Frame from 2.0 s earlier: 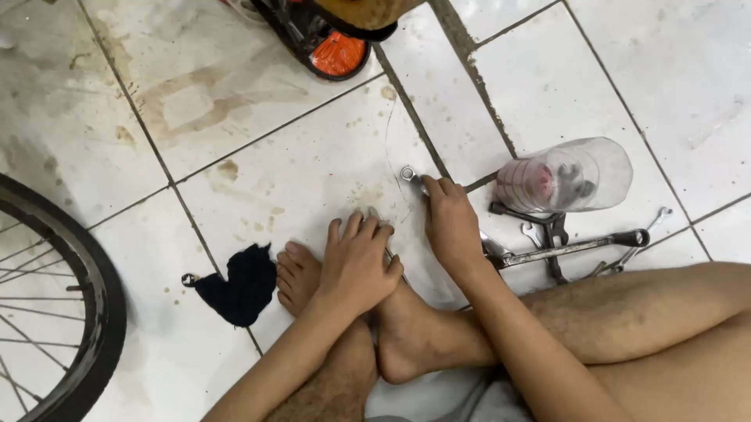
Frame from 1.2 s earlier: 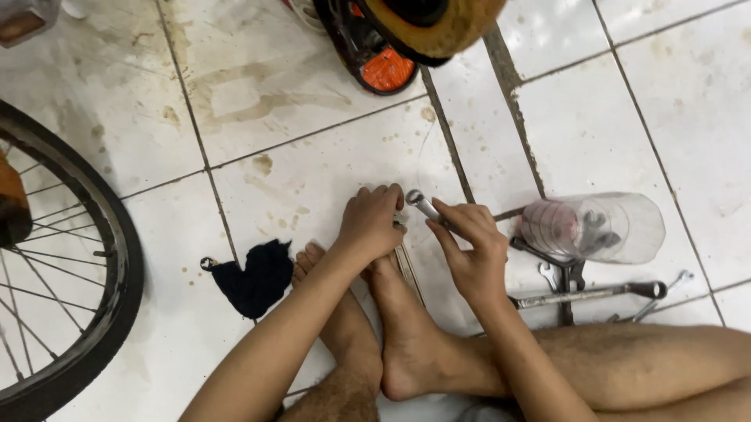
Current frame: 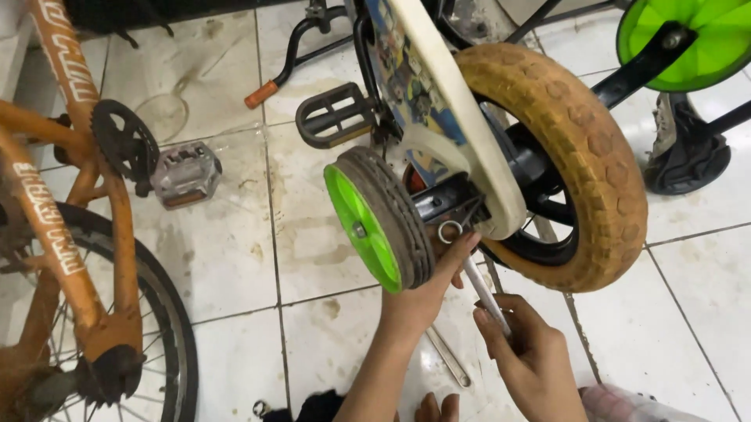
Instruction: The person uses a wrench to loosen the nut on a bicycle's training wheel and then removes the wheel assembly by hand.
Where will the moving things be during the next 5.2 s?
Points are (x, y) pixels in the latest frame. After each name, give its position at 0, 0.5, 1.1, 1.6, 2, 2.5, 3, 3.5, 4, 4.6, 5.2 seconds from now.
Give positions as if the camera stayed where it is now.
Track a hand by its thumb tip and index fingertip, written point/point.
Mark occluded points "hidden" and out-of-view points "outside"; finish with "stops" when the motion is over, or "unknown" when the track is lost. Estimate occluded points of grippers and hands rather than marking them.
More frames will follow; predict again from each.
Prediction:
silver offset ring wrench: (483, 293) (472, 292) (483, 282) (472, 276) (453, 288) (498, 298) (502, 300) (506, 295) (516, 292) (517, 289) (511, 288)
green training wheel with black bracket: (378, 220) (368, 234) (376, 220) (384, 223) (387, 224) (388, 221) (387, 222) (387, 222) (385, 224) (380, 213) (377, 204)
left hand: (471, 241)/(463, 244) (470, 251)/(458, 240) (457, 256)/(411, 153) (440, 210)/(451, 230) (467, 202)/(456, 226) (476, 202)/(459, 225) (480, 208)/(456, 230) (483, 209)/(456, 231) (478, 207)/(455, 232) (493, 245)/(445, 181) (453, 404)/(450, 386)
right hand: (482, 321)/(478, 314) (484, 312)/(462, 315) (491, 298)/(478, 313) (476, 278)/(465, 288) (449, 295)/(442, 305) (500, 312)/(492, 332) (507, 311)/(492, 339) (509, 306)/(496, 331) (522, 303)/(514, 333) (523, 298)/(515, 320) (519, 298)/(508, 324)

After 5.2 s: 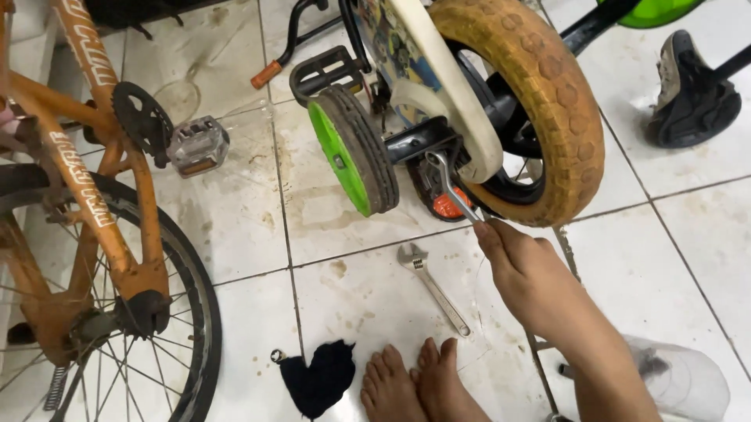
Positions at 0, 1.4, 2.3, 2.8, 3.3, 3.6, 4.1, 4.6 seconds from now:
silver offset ring wrench: (479, 223) (471, 218) (461, 226) (459, 215) (465, 224) (476, 226) (481, 240) (481, 241)
green training wheel with black bracket: (352, 150) (352, 150) (352, 150) (352, 150) (352, 150) (352, 150) (346, 165) (355, 193)
left hand: (454, 362)/(451, 346) (410, 370)/(389, 351) (426, 380)/(413, 360) (433, 356)/(424, 338) (249, 246)/(205, 184) (400, 127)/(375, 100) (386, 151)/(350, 104) (383, 156)/(354, 120)
right hand: (484, 230)/(479, 258) (476, 226)/(471, 261) (464, 235)/(465, 262) (467, 219)/(461, 259) (471, 233)/(473, 247) (475, 236)/(475, 254) (468, 227)/(479, 272) (472, 262)/(479, 265)

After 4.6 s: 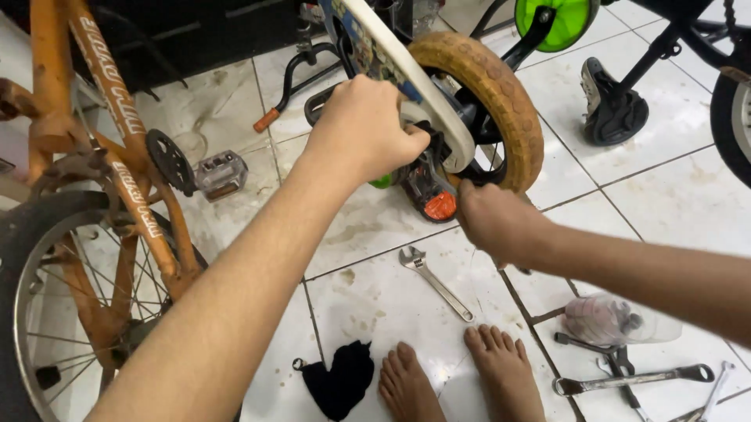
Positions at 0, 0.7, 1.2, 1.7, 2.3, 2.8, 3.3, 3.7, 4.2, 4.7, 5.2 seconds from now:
silver offset ring wrench: (469, 197) (457, 190) (445, 197) (449, 203) (458, 198) (449, 198) (448, 197) (427, 198) (418, 203) (440, 204) (441, 200)
green training wheel with black bracket: (381, 170) (373, 127) (379, 137) (382, 142) (376, 143) (373, 149) stops
left hand: (408, 133)/(386, 114) (433, 114)/(395, 61) (449, 123)/(407, 69) (438, 138)/(400, 83) (427, 132)/(382, 83) (422, 132)/(379, 84) (416, 138)/(373, 86) stops
right hand: (465, 212)/(470, 215) (456, 200)/(454, 183) (442, 203)/(441, 191) (443, 211)/(442, 215) (457, 208)/(451, 215) (452, 207)/(449, 211) (447, 207)/(446, 203) (424, 206)/(422, 198) (417, 214)/(412, 212) (440, 211)/(435, 227) (435, 207)/(434, 214)

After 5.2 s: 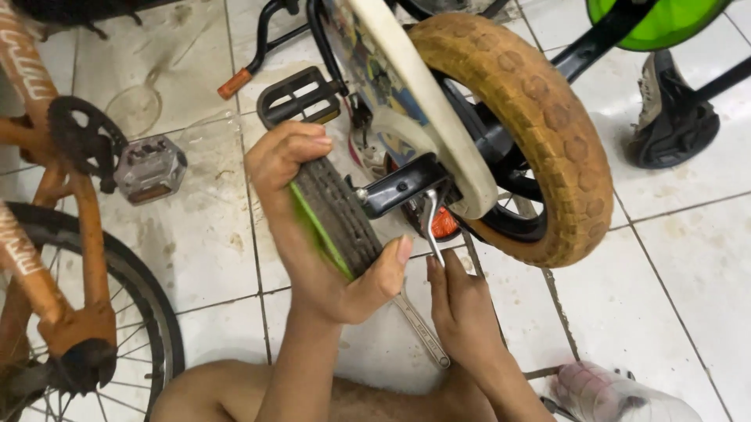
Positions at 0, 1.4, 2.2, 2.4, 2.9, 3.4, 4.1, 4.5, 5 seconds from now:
silver offset ring wrench: (441, 260) (453, 272) (466, 271) (463, 272) (445, 263) (432, 245) (428, 229) stops
green training wheel with black bracket: (336, 218) (352, 226) (357, 222) (359, 222) (342, 222) (337, 217) stops
left hand: (397, 245)/(319, 146) (419, 252)/(344, 147) (423, 252)/(349, 145) (423, 251)/(354, 148) (402, 243)/(335, 150) (400, 245)/(333, 152) (400, 244)/(332, 155) (395, 248)/(328, 154) (398, 251)/(332, 152)
right hand: (431, 270)/(430, 278) (450, 286)/(457, 278) (463, 283)/(464, 279) (458, 283)/(462, 279) (438, 271)/(442, 279) (425, 257)/(427, 241) (413, 256)/(424, 243) (413, 251)/(423, 241) (408, 257)/(412, 249)

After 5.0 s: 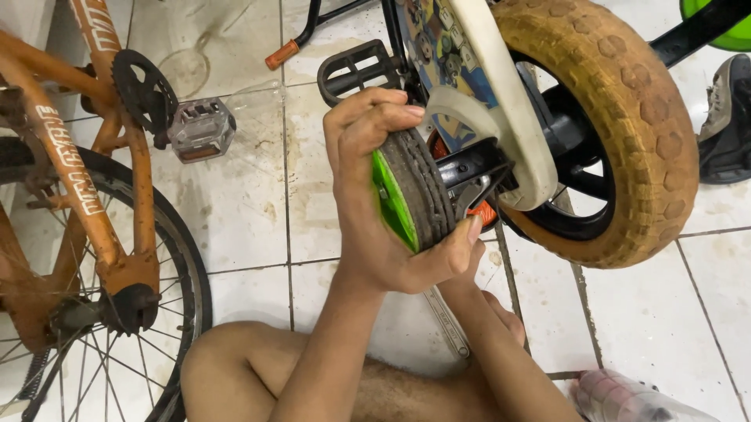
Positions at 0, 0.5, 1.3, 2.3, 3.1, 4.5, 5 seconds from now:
silver offset ring wrench: (462, 215) (453, 268) (484, 257) (487, 261) (495, 261) (486, 261) (488, 255)
green training wheel with black bracket: (412, 191) (418, 191) (452, 192) (458, 188) (433, 187) (410, 188) (427, 182)
left hand: (476, 229)/(419, 116) (476, 224)/(419, 113) (516, 227)/(451, 104) (518, 219)/(451, 103) (497, 225)/(429, 99) (472, 218)/(409, 101) (484, 219)/(425, 102)
right hand: (441, 243)/(446, 236) (448, 284)/(444, 283) (477, 266)/(474, 268) (487, 266)/(481, 274) (490, 273)/(481, 296) (480, 272)/(479, 282) (484, 251)/(482, 280)

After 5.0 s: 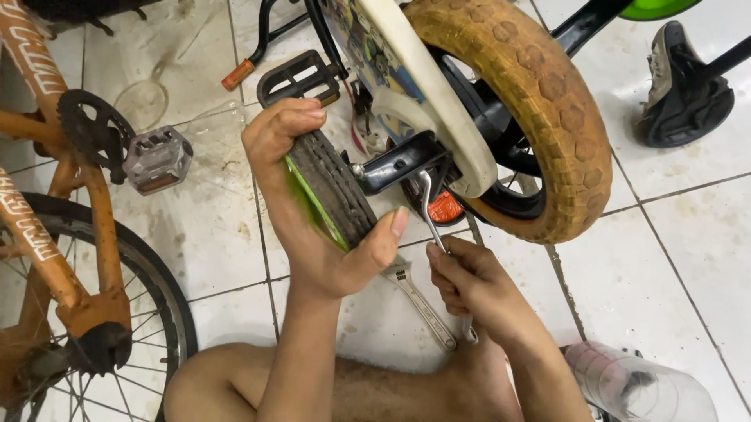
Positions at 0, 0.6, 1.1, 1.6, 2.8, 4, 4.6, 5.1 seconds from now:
silver offset ring wrench: (444, 250) (429, 244) (445, 247) (450, 245) (457, 250) (462, 237) (472, 224) (440, 243)
green training wheel with black bracket: (330, 190) (336, 189) (334, 197) (338, 189) (338, 192) (338, 198) stops
left hand: (391, 216)/(314, 118) (400, 217)/(322, 121) (400, 219)/(322, 120) (404, 218)/(325, 117) (405, 219)/(326, 118) (405, 220)/(325, 121) (409, 219)/(331, 119) (412, 219)/(330, 116)
right hand: (439, 246)/(441, 275) (426, 251)/(416, 276) (454, 239)/(441, 275) (455, 241)/(444, 276) (455, 248)/(447, 273) (456, 242)/(443, 251) (472, 235)/(459, 241) (445, 248)/(429, 262)

